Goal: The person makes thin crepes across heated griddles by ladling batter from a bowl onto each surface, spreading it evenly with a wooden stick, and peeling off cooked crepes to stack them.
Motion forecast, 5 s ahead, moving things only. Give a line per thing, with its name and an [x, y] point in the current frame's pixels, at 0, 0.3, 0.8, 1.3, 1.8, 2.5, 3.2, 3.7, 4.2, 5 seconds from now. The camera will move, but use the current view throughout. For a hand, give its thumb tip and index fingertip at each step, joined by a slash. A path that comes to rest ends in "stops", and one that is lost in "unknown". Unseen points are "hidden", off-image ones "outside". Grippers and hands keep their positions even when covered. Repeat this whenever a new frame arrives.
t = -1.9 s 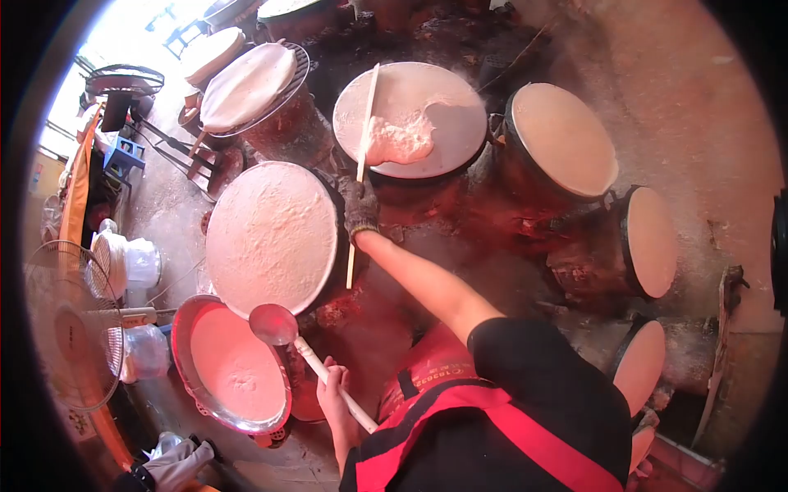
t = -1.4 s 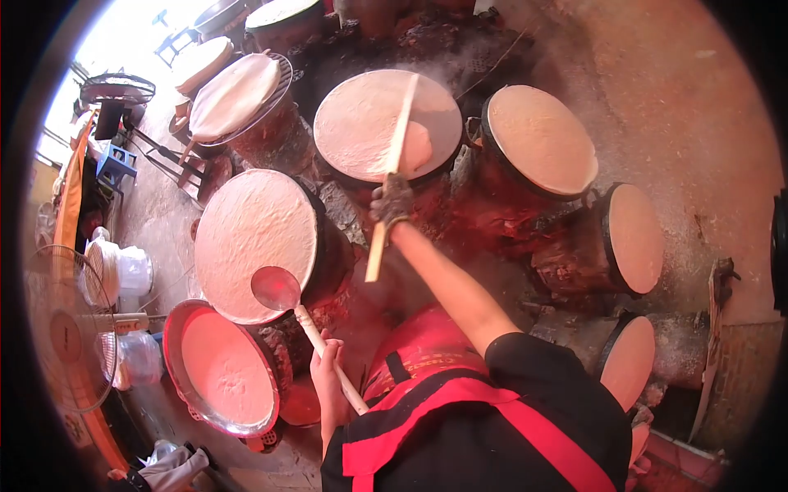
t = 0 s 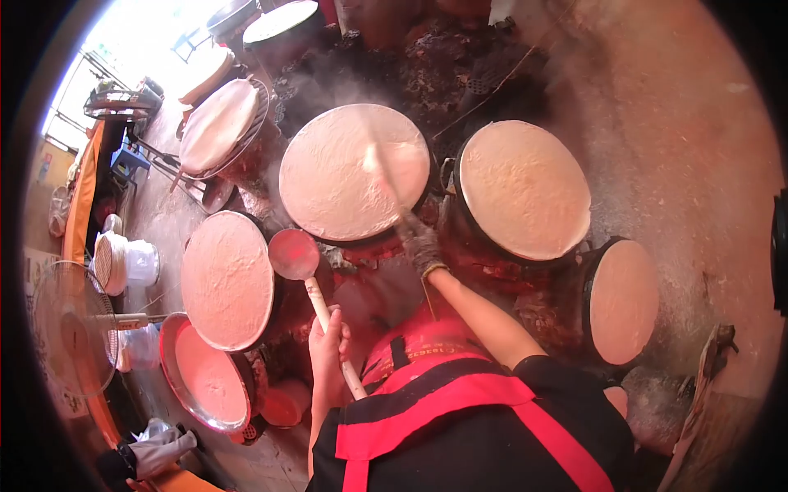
metal ladle with pale handle: [315, 293] [320, 291] [320, 269] [317, 242] [288, 297] [353, 286] [350, 250] [194, 300] [144, 297] [323, 190]
flat wooden spreading stick: [399, 209] [408, 206] [408, 226] [390, 234] [384, 298] [447, 192] [628, 65] [198, 62] [250, 92] [528, 179]
thin round crepe: [523, 189] [523, 189] [523, 189] [523, 189] [523, 189] [523, 189] [588, 146] [229, 121] [209, 125] [221, 122]
left hand: [336, 313]/[341, 312] [331, 312]/[337, 312] [328, 280]/[333, 283] [317, 246]/[322, 251] [291, 301]/[293, 306] [339, 305]/[359, 299] [343, 270]/[361, 262] [199, 309]/[206, 303] [146, 305]/[151, 300] [314, 198]/[332, 205]
right hand: [403, 222]/[406, 209] [412, 225]/[418, 211] [429, 252]/[428, 234] [410, 265]/[402, 243] [424, 341]/[425, 320] [476, 216]/[484, 205] [602, 112]/[594, 106] [186, 58]/[189, 62] [239, 115]/[253, 113] [550, 250]/[544, 238]

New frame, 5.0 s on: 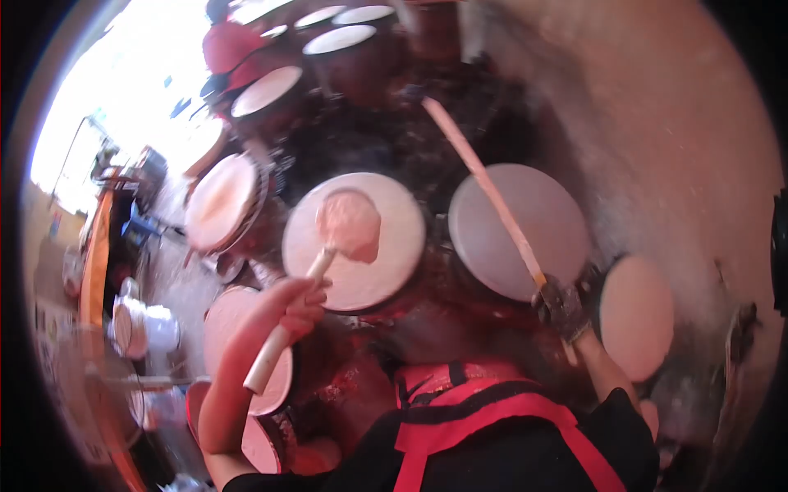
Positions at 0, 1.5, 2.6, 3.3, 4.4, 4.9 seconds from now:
metal ladle with pale handle: [315, 273] [507, 204] [475, 262] [479, 328] [469, 365] [422, 357]
flat wooden spreading stick: [507, 224] [548, 254] [572, 260] [541, 244] [559, 283] [554, 341]
left hand: [308, 281]/[325, 284] [497, 232]/[497, 224] [481, 278]/[486, 280] [485, 339]/[492, 339] [475, 377]/[481, 378] [425, 369]/[428, 372]
right hand: [539, 287]/[532, 276] [539, 270]/[545, 263] [569, 277]/[570, 266] [549, 262]/[545, 250] [585, 300]/[578, 288] [567, 381]/[562, 366]

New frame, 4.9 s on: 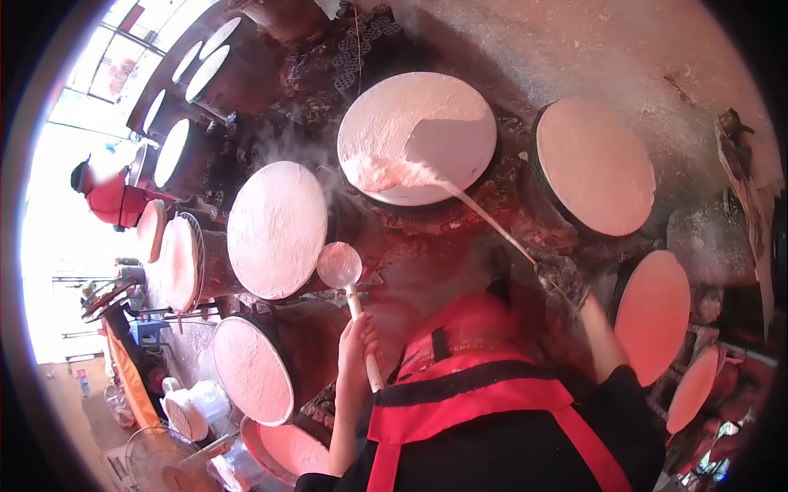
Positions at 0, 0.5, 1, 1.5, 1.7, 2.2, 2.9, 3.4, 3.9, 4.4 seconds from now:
metal ladle with pale handle: [355, 305] [309, 378] [327, 365] [358, 339] [362, 329] [391, 303] [386, 295] [376, 290] [377, 253] [396, 194]
flat wooden spreading stick: [499, 228] [344, 201] [407, 222] [411, 216] [442, 208] [487, 195] [458, 156] [494, 169] [456, 195] [437, 205]
left hand: [363, 316]/[369, 317] [323, 388]/[327, 387] [339, 378]/[344, 377] [371, 352]/[374, 350] [377, 344]/[380, 340] [407, 317]/[410, 316] [400, 308]/[406, 306] [387, 301]/[395, 301] [390, 262]/[390, 273] [407, 196]/[412, 198]
right hand: [537, 266]/[523, 251] [346, 209]/[350, 202] [407, 230]/[404, 222] [417, 225]/[415, 227] [443, 228]/[439, 230] [501, 219]/[494, 212] [480, 170]/[478, 156] [479, 189]/[482, 175] [478, 218]/[476, 200] [460, 232]/[454, 216]

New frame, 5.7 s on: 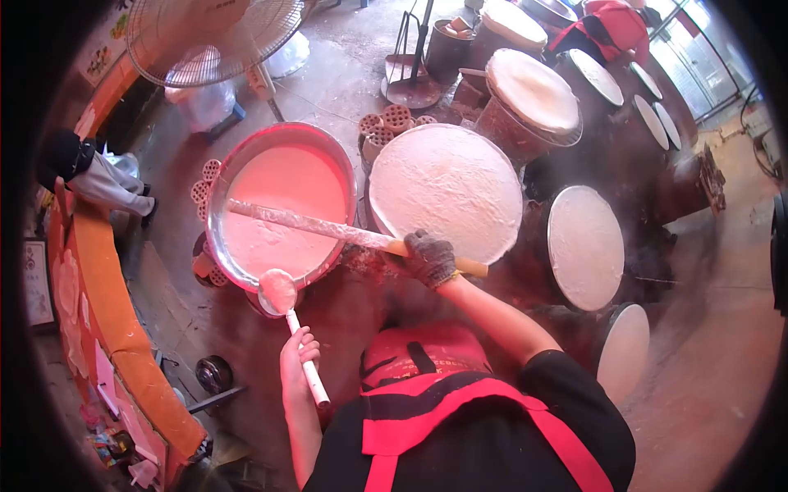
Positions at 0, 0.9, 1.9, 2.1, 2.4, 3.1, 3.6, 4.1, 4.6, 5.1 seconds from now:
metal ladle with pale handle: [294, 326] [309, 271] [336, 237] [352, 233] [369, 231] [243, 222] [262, 212] [152, 123] [352, 127] [499, 216]
flat wooden spreading stick: [357, 237] [362, 222] [636, 66] [611, 97] [587, 117] [301, 195] [288, 238] [271, 158] [399, 170] [513, 262]
thin round crepe: [445, 192] [445, 192] [560, 77] [540, 85] [536, 92] stops
left hand: [302, 330]/[306, 329] [311, 276]/[319, 274] [336, 244]/[345, 243] [349, 243]/[360, 240] [361, 243]/[380, 235] [234, 232]/[238, 223] [262, 212]/[262, 217] [151, 128]/[162, 136] [339, 155]/[340, 147] [494, 229]/[489, 216]
right hand: [401, 252]/[413, 246] [380, 228]/[389, 205] [622, 62]/[618, 59] [596, 109]/[597, 101] [575, 127]/[577, 134] [334, 230]/[332, 208] [318, 290]/[310, 258] [319, 264]/[315, 228] [429, 265]/[445, 233] [497, 308]/[505, 294]

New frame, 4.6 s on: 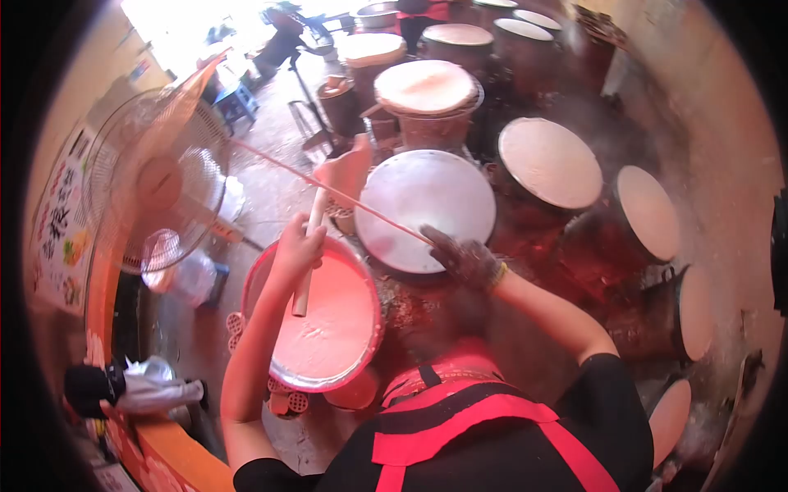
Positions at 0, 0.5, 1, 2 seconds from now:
metal ladle with pale handle: [320, 207] [461, 192] [389, 139] [334, 332]
flat wooden spreading stick: [369, 212] [502, 215] [490, 216] [447, 224]
left hand: [325, 229]/[322, 226] [466, 203]/[455, 197] [408, 162]/[408, 171] [356, 340]/[356, 347]
right hand: [437, 257]/[430, 227] [517, 256]/[515, 242] [491, 231]/[491, 217] [455, 230]/[453, 217]

